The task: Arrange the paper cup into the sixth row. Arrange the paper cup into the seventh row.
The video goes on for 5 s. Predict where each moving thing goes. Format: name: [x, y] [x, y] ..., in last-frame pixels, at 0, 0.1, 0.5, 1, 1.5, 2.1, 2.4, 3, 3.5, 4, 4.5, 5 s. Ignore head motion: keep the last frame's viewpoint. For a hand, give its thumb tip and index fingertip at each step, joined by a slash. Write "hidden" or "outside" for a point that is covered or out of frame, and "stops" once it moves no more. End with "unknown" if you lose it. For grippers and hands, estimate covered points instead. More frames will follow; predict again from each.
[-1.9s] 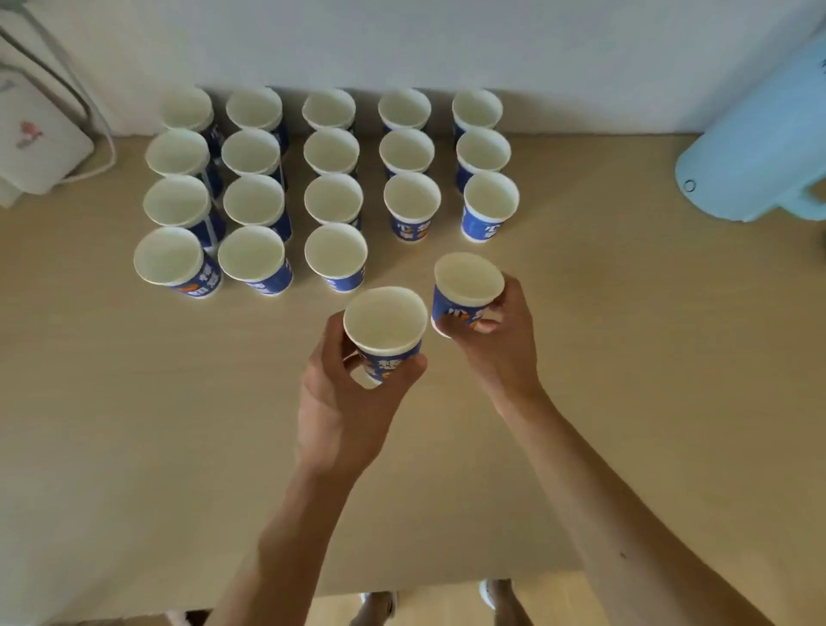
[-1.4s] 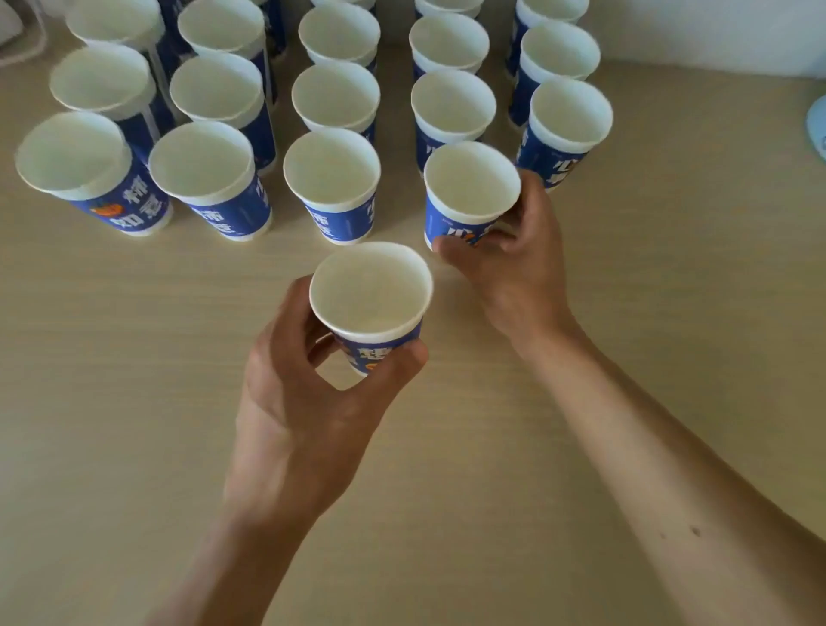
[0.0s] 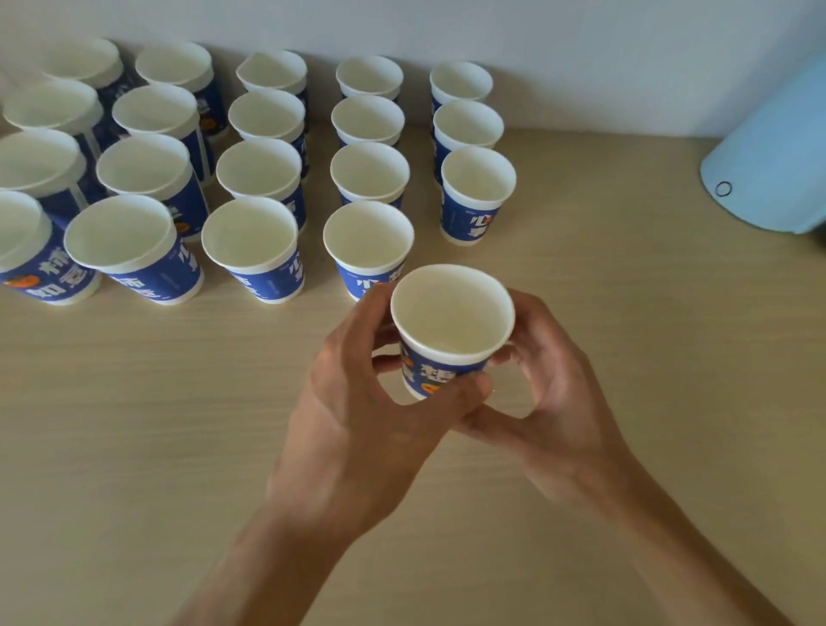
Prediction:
blue and white paper cup: [449, 330] [468, 330] [486, 268] [486, 250] stops
left hand: [484, 388]/[453, 301] [504, 392]/[471, 303] [474, 430]/[417, 325] [456, 429]/[410, 340] [554, 472]/[479, 369] unknown
right hand: [442, 403]/[468, 294] [455, 388]/[477, 290] [456, 311]/[490, 254] [456, 290]/[496, 236] [541, 390]/[607, 316] unknown

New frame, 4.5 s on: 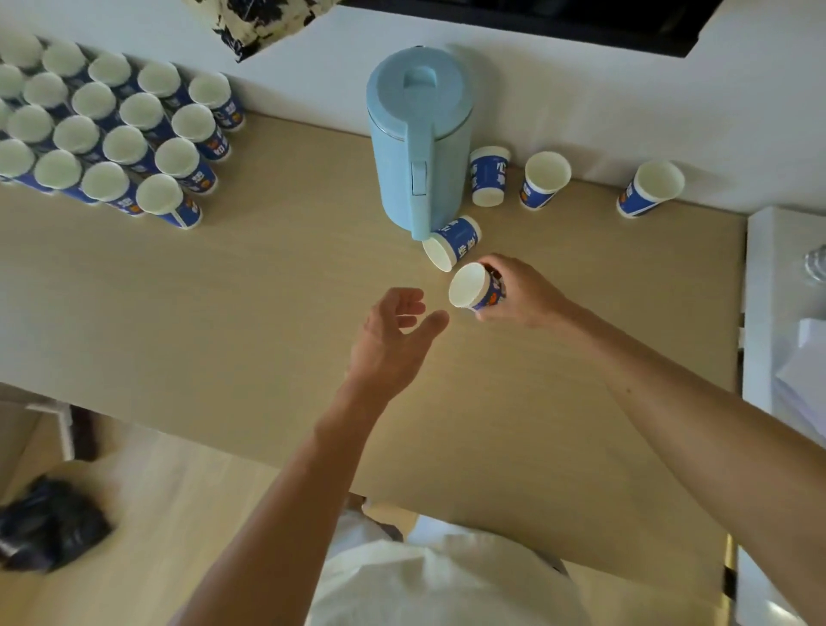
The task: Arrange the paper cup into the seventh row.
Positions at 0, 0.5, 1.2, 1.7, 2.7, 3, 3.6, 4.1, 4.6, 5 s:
blue and white paper cup: [478, 287] [446, 305] [375, 319] [223, 368] outside outside outside outside outside outside
blue and white paper cup: [452, 243] [452, 243] [441, 275] [362, 321] outside outside outside outside outside outside
left hand: [443, 311]/[420, 293] [472, 315]/[441, 296] [402, 331]/[373, 307] [254, 379]/[219, 352] outside outside outside outside outside outside
right hand: [478, 317]/[473, 274] [462, 336]/[461, 279] [451, 291]/[442, 254] [349, 352]/[363, 310] outside outside outside outside outside outside

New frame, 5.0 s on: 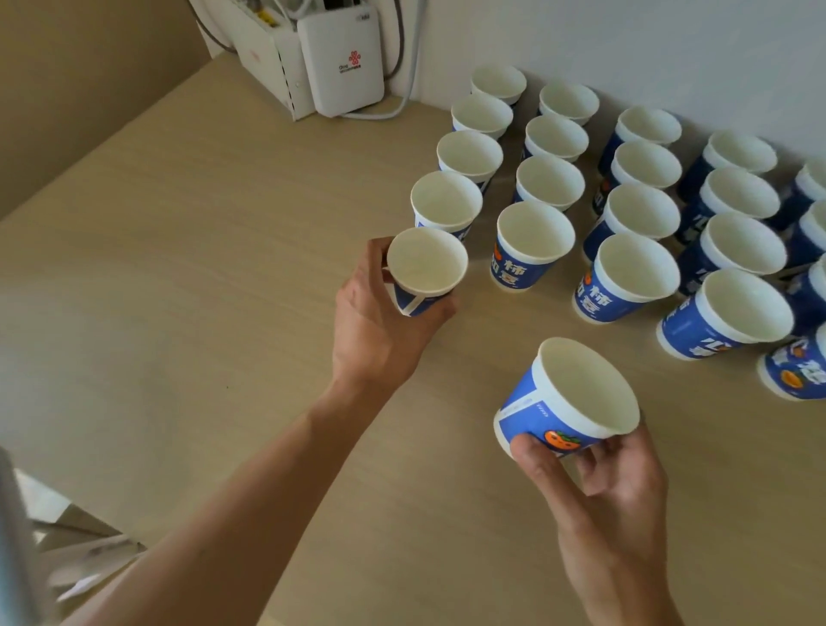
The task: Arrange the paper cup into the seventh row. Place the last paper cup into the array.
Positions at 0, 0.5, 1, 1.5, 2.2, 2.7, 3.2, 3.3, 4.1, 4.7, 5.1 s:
blue and white paper cup: [565, 403] [556, 386] [525, 319] [517, 301] stops
left hand: [454, 298]/[408, 249] [452, 311]/[401, 250] [433, 430]/[392, 365] [447, 446]/[404, 393] [459, 435]/[414, 380] outside/[803, 490] unknown
right hand: [520, 447]/[563, 381] [512, 428]/[557, 366] [483, 352]/[531, 302] [479, 336]/[532, 287] [503, 391]/[570, 329] outside unknown

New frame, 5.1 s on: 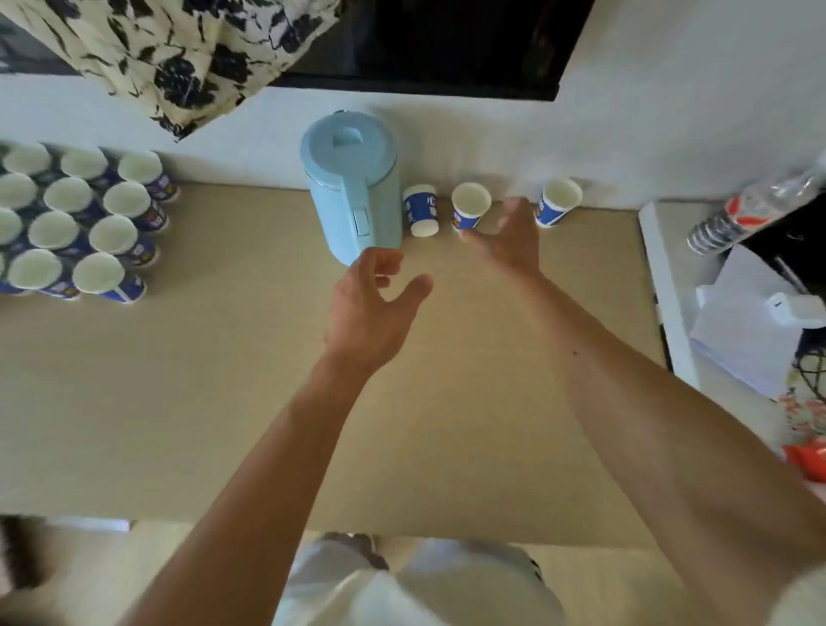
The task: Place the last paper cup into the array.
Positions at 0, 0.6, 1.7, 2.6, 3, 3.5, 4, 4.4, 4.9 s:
blue and white paper cup: [470, 207] [463, 193] [504, 245] [472, 252] [405, 290] [29, 546] outside outside outside
blue and white paper cup: [558, 203] [558, 203] [558, 203] [559, 200] [517, 235] [241, 432] outside outside outside
left hand: [426, 274]/[402, 261] [432, 285]/[409, 274] [528, 269]/[496, 238] [501, 270]/[462, 244] [443, 308]/[394, 277] [132, 523]/[5, 515] outside outside outside
right hand: [461, 228]/[502, 207] [446, 204]/[482, 176] [559, 224]/[554, 181] [536, 206]/[564, 203] [493, 251]/[519, 226] [217, 465]/[235, 403] outside outside outside

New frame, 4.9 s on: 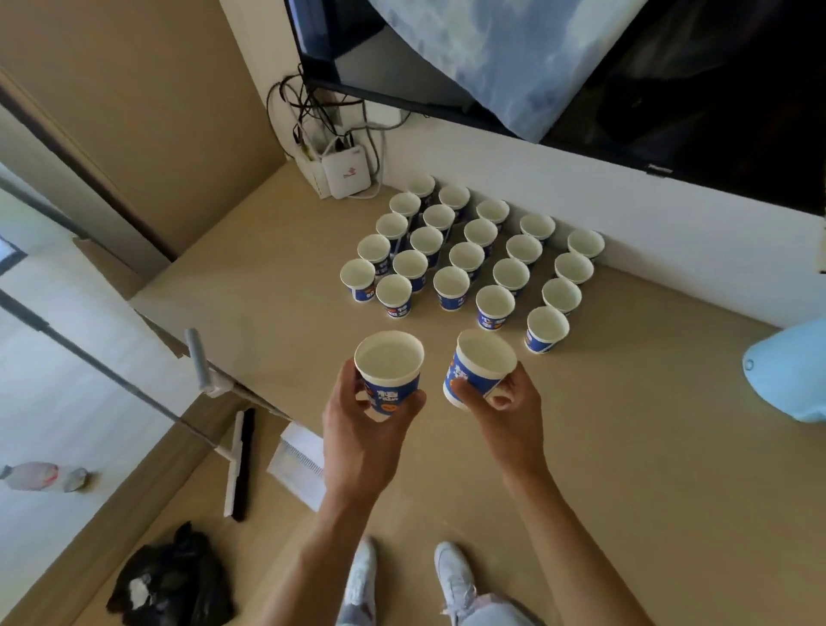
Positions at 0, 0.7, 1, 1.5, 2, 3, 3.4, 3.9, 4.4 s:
blue and white paper cup: [388, 372] [371, 335] [373, 335] [373, 340] [421, 346] [479, 340] stops
blue and white paper cup: [479, 367] [434, 322] stops
left hand: [422, 397]/[392, 359] [391, 368]/[376, 334] [385, 365]/[381, 331] [384, 373]/[380, 335] [430, 378]/[423, 343] [443, 390]/[439, 351] [443, 393]/[438, 353] [446, 400]/[438, 361] [494, 427]/[490, 387]
right hand: [454, 384]/[477, 353] [417, 337]/[443, 317] [419, 332]/[442, 313] [421, 331]/[444, 310] [435, 385]/[453, 351] [461, 356]/[487, 335] [461, 352]/[493, 330] [470, 380]/[514, 361] [547, 466]/[573, 459]

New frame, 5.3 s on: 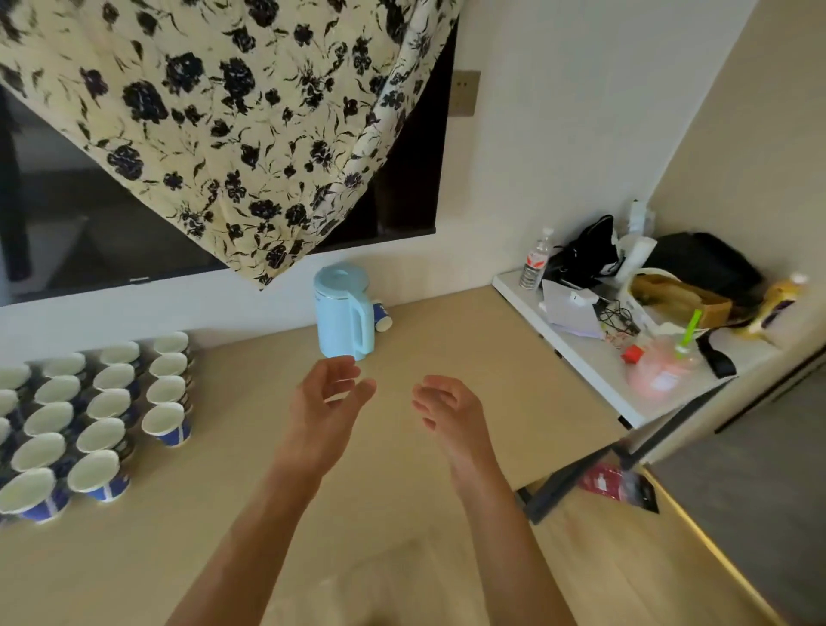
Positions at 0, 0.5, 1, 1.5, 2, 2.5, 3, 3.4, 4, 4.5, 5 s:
blue and white paper cup: [381, 316] [381, 316] [381, 316] [378, 313] [392, 313] [414, 354] [300, 463] [193, 501] [163, 473] [145, 472] [165, 460]
left hand: [367, 379]/[357, 362] [428, 309]/[421, 300] [436, 308]/[427, 302] [407, 323]/[398, 319] [394, 337]/[384, 331] [387, 363]/[375, 358] [253, 529]/[226, 524] [129, 552]/[98, 552] [94, 503]/[84, 498] [83, 520]/[75, 510] [100, 514]/[108, 498]
right hand: [414, 388]/[421, 379] [437, 316]/[440, 314] [429, 306]/[429, 308] [373, 313]/[385, 313] [383, 315]/[397, 306] [402, 359]/[416, 338] [287, 483]/[290, 434] [175, 525]/[191, 469] [139, 495]/[178, 452] [123, 492]/[159, 452] [155, 483]/[173, 447]

